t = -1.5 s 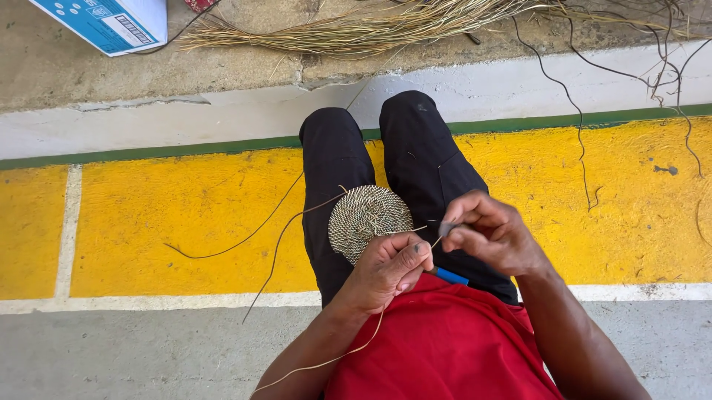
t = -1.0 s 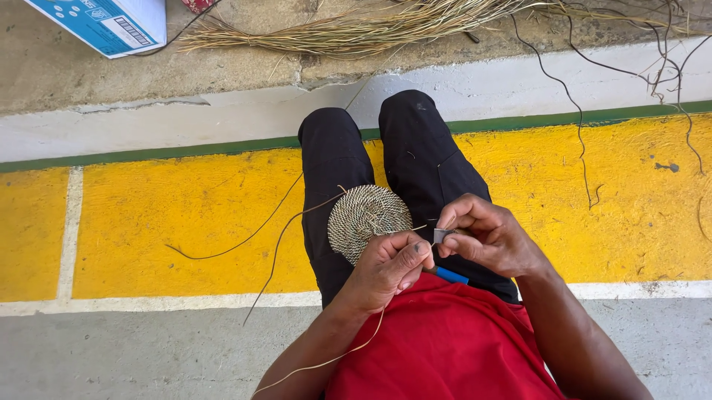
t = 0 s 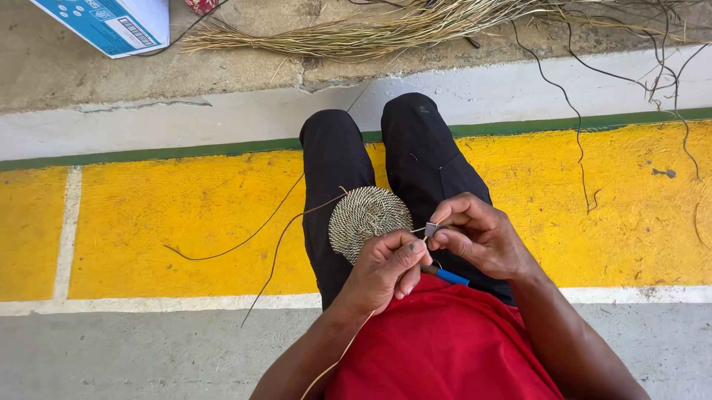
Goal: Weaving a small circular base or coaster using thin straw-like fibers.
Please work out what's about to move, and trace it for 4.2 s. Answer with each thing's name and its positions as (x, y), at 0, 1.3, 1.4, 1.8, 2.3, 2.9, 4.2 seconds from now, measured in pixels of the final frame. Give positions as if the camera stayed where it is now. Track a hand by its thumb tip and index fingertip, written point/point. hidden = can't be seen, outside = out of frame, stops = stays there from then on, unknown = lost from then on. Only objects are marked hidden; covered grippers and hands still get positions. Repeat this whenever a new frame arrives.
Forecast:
round woven straw coaster: (369, 222) (369, 222) (369, 222) (369, 222) (369, 222) (369, 222) (378, 249)
long thin straw weaving strand: (349, 344) (338, 332) (339, 333) (330, 324) (320, 305) hidden (462, 211)
small metal blade: (433, 230) (427, 227) (424, 189) (416, 97) hidden hidden hidden
blue-handled awl: (446, 276) (446, 276) (446, 276) (446, 276) (446, 276) (446, 276) (464, 294)
left hand: (415, 243)/(424, 262) (411, 246)/(408, 256) (402, 252)/(399, 265) (366, 246)/(371, 258) (369, 224)/(369, 226) (349, 187)/(339, 178) (353, 226)/(350, 214)
right hand: (441, 237)/(437, 220) (439, 230)/(433, 227) (456, 199)/(455, 202) (420, 100)/(419, 92) (428, 113)/(430, 122) (589, 155)/(577, 159) (490, 299)/(484, 290)

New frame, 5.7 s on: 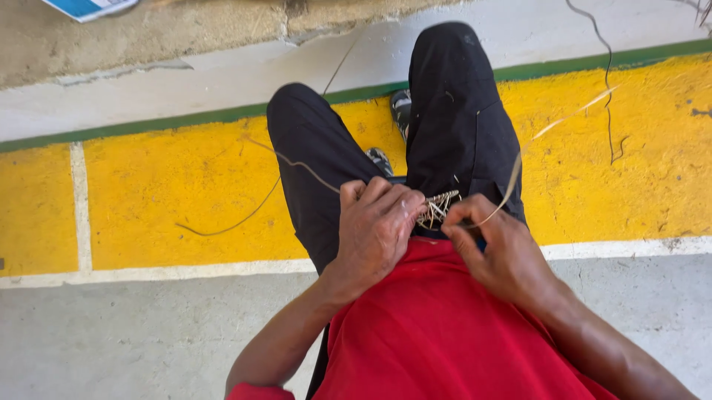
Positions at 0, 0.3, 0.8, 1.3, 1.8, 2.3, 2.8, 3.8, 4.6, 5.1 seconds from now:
round woven straw coaster: (434, 208) (415, 195) (411, 204) (411, 209) (407, 226) (407, 231) (401, 226) (423, 202) (429, 206) (431, 206)
long thin straw weaving strand: (516, 172) (508, 163) (526, 233) (540, 194) (525, 331) (533, 324) (522, 336) (522, 272) (464, 130) (483, 131)
blue-handled awl: hidden (441, 215) hidden hidden hidden hidden hidden (451, 228) stops
left hand: (423, 208)/(421, 199) (409, 184)/(405, 178) (405, 188)/(409, 179) (410, 196)/(415, 185) (395, 255)/(386, 241) (390, 246)/(376, 234) (414, 249)/(389, 245) (416, 184)/(417, 179) (421, 188)/(424, 185) (415, 194)/(431, 186)
right hand: (449, 233)/(454, 224) (452, 238)/(456, 230) (434, 202)/(439, 196) (431, 204)/(434, 196) (442, 248)/(435, 235) (443, 250)/(432, 241) (441, 251)/(432, 241) (430, 160)/(428, 160) (539, 9)/(518, 24) unknown

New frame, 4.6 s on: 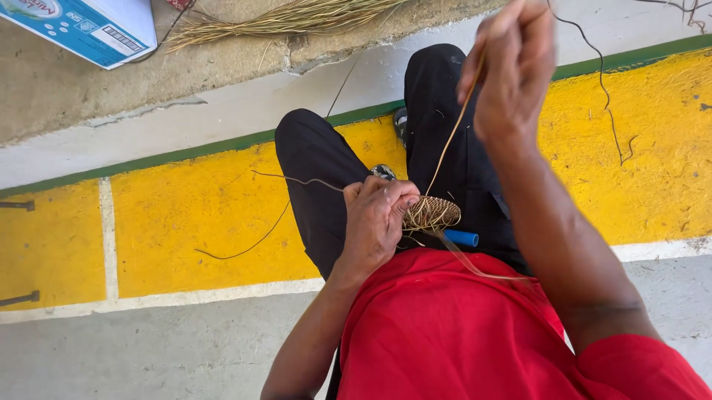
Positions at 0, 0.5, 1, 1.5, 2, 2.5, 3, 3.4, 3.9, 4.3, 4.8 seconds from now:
long thin straw weaving strand: (451, 139) (469, 138) (486, 137) (472, 145) (478, 145) (458, 143) (469, 123) (494, 119) (492, 122) (488, 154) (462, 286)
left hand: (416, 197)/(419, 194) (411, 203)/(426, 194) (408, 189)/(415, 185) (400, 189)/(414, 179) (419, 190)/(420, 185) (426, 196)/(421, 181) (426, 196)/(421, 175) (428, 197)/(422, 173) (427, 197)/(421, 173) (415, 207)/(419, 179) (404, 205)/(422, 194)

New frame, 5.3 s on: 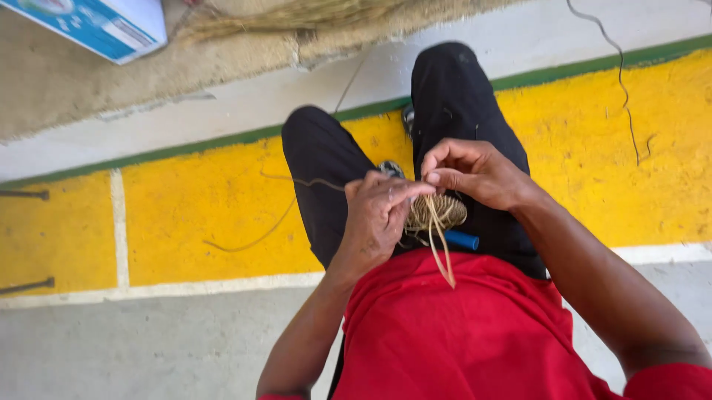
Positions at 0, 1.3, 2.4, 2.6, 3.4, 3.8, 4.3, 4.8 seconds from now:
long thin straw weaving strand: (447, 267) (434, 156) (510, 124) (506, 130) (472, 266) (438, 268) stops
left hand: (414, 198)/(430, 190) (426, 208)/(442, 204) (422, 193)/(431, 185) (423, 194)/(433, 186) (422, 216)/(434, 206) (414, 216)/(428, 208) (415, 210)/(425, 204) (419, 210)/(427, 204)
right hand: (437, 170)/(430, 168) (435, 40)/(431, 41) (446, 203)/(447, 199) (445, 204)/(446, 201) (431, 199)/(424, 199) (427, 192)/(420, 192) (421, 157)/(416, 155) (422, 196)/(412, 193)

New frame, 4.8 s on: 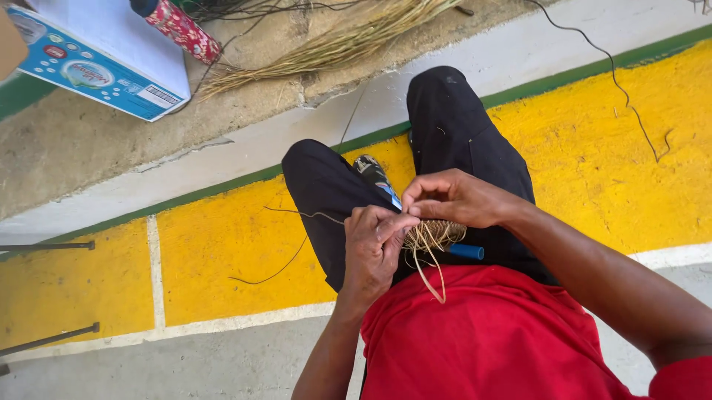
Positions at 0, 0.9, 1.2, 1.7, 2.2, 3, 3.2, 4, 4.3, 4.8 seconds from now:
round woven straw coaster: (429, 234) (437, 223) (437, 232) (416, 247) (417, 245) (419, 249) (420, 251) (416, 247) (417, 244) (415, 239)
long thin straw weaving strand: (436, 283) (416, 198) (399, 131) (485, 198) (473, 194) (479, 173) (486, 173) (513, 170) (473, 150) (475, 148)
left hand: (411, 225)/(417, 219) (419, 222)/(424, 215) (418, 229)/(417, 219) (418, 266)/(411, 256) (405, 276)/(397, 264) (387, 272)/(394, 274) (391, 266)/(395, 269) (398, 262)/(382, 265) (405, 246)/(381, 258) (409, 228)/(381, 239)
right hand: (414, 212)/(405, 209) outside/(342, 9) (413, 26)/(410, 25) (443, 269)/(440, 252) (450, 267)/(439, 257) (459, 266)/(446, 258) (459, 266)/(444, 262) (454, 253)/(443, 248) (446, 235)/(436, 230) (434, 229)/(425, 224)

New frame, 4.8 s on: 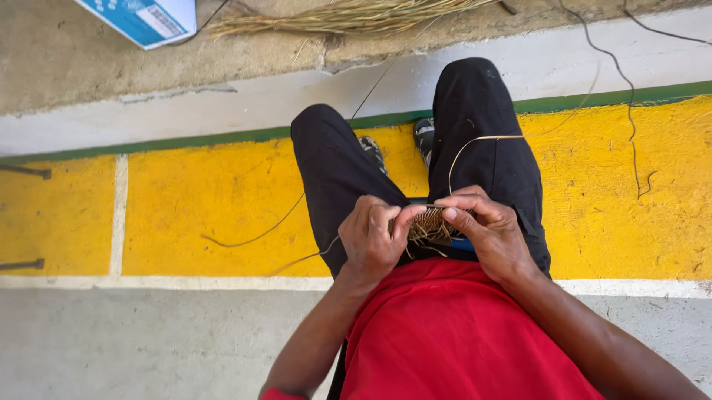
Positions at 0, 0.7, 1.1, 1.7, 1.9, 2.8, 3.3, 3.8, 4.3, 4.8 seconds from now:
round woven straw coaster: (428, 222) (432, 231) (428, 235) (433, 215) (436, 218) (439, 211) (439, 214) (439, 212) (439, 213) (434, 216)
long thin straw weaving strand: (517, 137) (535, 164) (545, 184) (480, 121) (516, 142) (461, 140) (460, 105) (493, 110) (494, 112) (502, 129)
left hand: (425, 210)/(396, 215) (426, 244)/(404, 233) (422, 254)/(412, 247) (428, 207)/(428, 197) (429, 209)/(426, 200) (426, 192)/(437, 180) (418, 198)/(447, 181) stops
right hand: (448, 216)/(439, 209) (444, 245)/(448, 222) (456, 255)/(460, 236) (450, 212)/(452, 205) (449, 211)/(453, 207) (500, 134)/(495, 133) (471, 206)/(482, 192) (467, 204)/(468, 196) (460, 200)/(466, 192) (448, 204)/(451, 196)

